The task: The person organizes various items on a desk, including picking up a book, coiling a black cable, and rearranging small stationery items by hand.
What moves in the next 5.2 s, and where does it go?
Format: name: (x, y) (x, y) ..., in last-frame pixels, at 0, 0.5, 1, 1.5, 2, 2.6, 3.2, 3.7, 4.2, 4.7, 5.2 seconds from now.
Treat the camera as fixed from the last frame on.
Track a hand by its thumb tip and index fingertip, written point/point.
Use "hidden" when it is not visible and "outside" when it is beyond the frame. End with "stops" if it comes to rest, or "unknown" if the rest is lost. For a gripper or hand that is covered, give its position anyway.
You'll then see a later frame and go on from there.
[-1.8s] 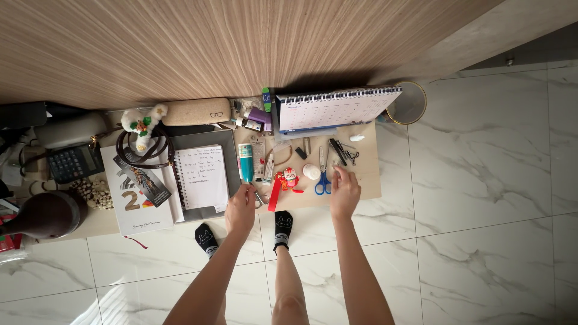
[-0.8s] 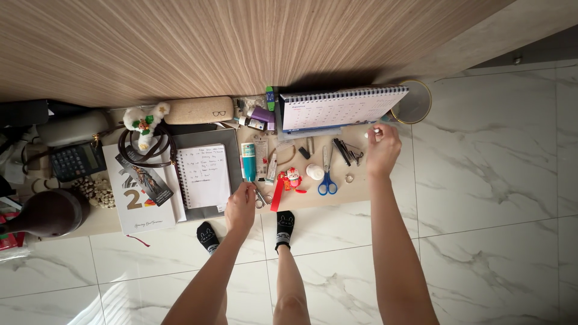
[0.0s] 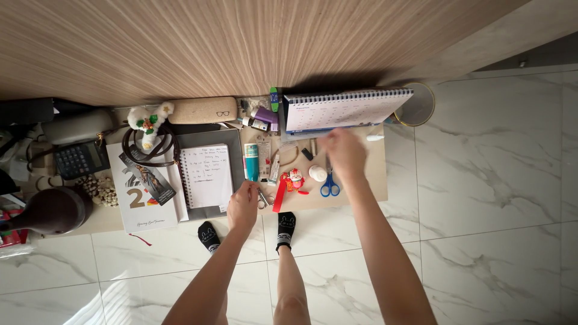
lucky cat keychain with red strap: (290, 183) (290, 183) (290, 183) (290, 183) (290, 183) (290, 183) (290, 183) (290, 183) (289, 184) (278, 181) (277, 190)
left hand: (254, 186)/(256, 187) (250, 186)/(252, 185) (249, 186)/(252, 187) (250, 188)/(253, 187) (248, 188)/(250, 188) (249, 190)/(252, 189) (251, 191)/(253, 190) (270, 200)/(267, 199) (288, 207)/(285, 205) (271, 198)/(269, 192) (271, 198)/(276, 176)
right hand: (321, 141)/(330, 142) (306, 157)/(319, 152) (309, 156)/(328, 144) (325, 157)/(333, 152) (354, 185)/(360, 180) (349, 186)/(347, 184) (359, 185)/(361, 185) (337, 195)/(343, 192) (305, 195)/(308, 189) (285, 180)/(286, 173) (295, 164)/(294, 159)

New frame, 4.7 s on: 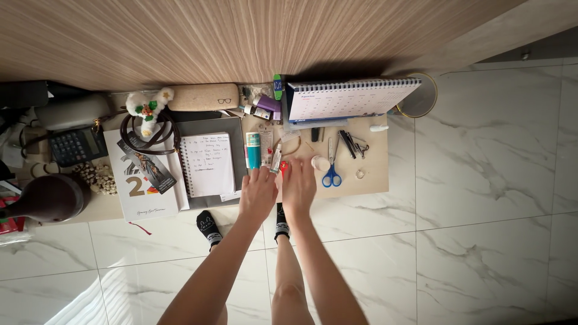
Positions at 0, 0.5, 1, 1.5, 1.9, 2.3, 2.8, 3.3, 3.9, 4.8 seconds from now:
lucky cat keychain with red strap: (284, 168) (285, 177) (278, 178) stops
beige hair tie: (289, 144) (289, 142) (298, 146) (301, 147) stops
left hand: (273, 187)/(271, 180) (273, 186)/(278, 164) (275, 187)/(280, 164) (282, 184)/(280, 161) (282, 179)/(276, 157) (281, 182)/(279, 159) (281, 183)/(277, 162) (276, 186)/(274, 166) (275, 187)/(271, 165) (269, 188)/(268, 168)
right hand: (289, 168)/(290, 161) (298, 152)/(296, 147) (295, 157)/(295, 159) (292, 159)/(297, 159) (296, 155)/(308, 147) (286, 160)/(291, 156) (284, 138)/(286, 134) (275, 126)/(274, 126) (273, 127)/(273, 126) (310, 200)/(313, 203)

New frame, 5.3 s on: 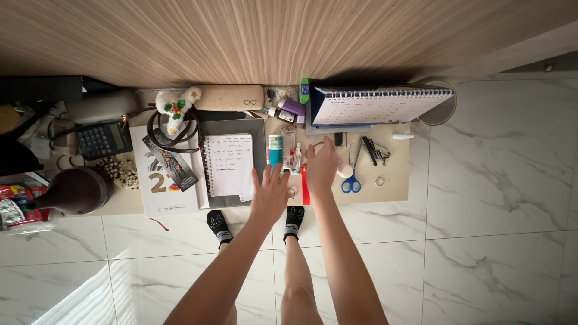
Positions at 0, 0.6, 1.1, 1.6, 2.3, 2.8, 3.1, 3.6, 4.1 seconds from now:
left hand: (285, 193)/(284, 173) (277, 194)/(277, 173) (281, 193)/(280, 173) (279, 196)/(280, 174) (267, 192)/(267, 173) (271, 191)/(271, 171) (276, 194)/(274, 173) (263, 194)/(262, 175) (261, 194)/(260, 176)
right hand: (311, 145)/(322, 138) (307, 145)/(311, 148) (315, 192)/(315, 197) (307, 183)/(310, 183) (308, 142)/(310, 147) (329, 224)/(331, 224) (315, 222)/(318, 214) (311, 145)/(307, 130) (312, 138)/(313, 132)

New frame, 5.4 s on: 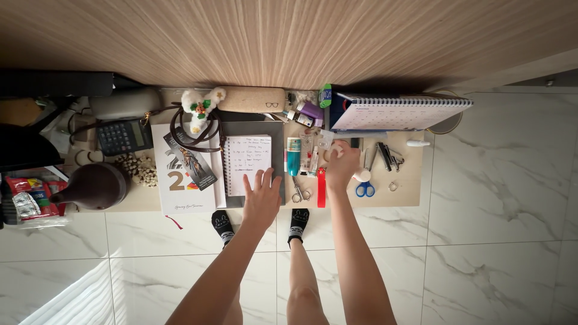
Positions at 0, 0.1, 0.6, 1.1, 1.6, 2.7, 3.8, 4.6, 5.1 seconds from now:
small clear plastic case: (326, 140) (326, 139) (326, 140) (327, 140) (337, 146) hidden (334, 144) stops
left hand: (275, 196)/(275, 178) (276, 196)/(276, 178) (275, 197)/(275, 180) (275, 197)/(275, 179) (276, 197)/(275, 180) (274, 198)/(273, 180) (275, 197)/(275, 183) (276, 198)/(276, 180) (291, 214)/(300, 197)
right hand: (335, 152)/(336, 145) (334, 154)/(334, 143) (329, 148)/(331, 144) (321, 142)/(336, 137) (338, 150)/(348, 142) (320, 135)/(327, 133) (308, 146)/(309, 136) (330, 161)/(330, 153) (300, 169)/(305, 157)

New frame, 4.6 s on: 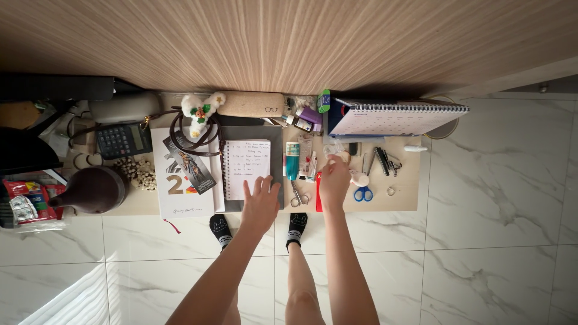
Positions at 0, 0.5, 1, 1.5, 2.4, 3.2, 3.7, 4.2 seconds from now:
folded white and brown paper: (276, 122) (276, 122) (276, 122) (276, 122) (272, 117) (269, 138) (278, 143) (282, 149)
left hand: (274, 201)/(275, 184) (289, 218)/(299, 201) (274, 210)/(283, 184) (247, 193)/(235, 170) (245, 197)/(240, 175) (269, 159)/(264, 148) (284, 160)/(274, 141) (270, 154)/(276, 152)
right hand: (329, 165)/(328, 157) (299, 172)/(304, 160) (298, 174)/(303, 161) (277, 170)/(279, 153) (274, 134)/(276, 121) (279, 150)/(276, 142) (289, 151)/(288, 144) (292, 156)/(292, 146)

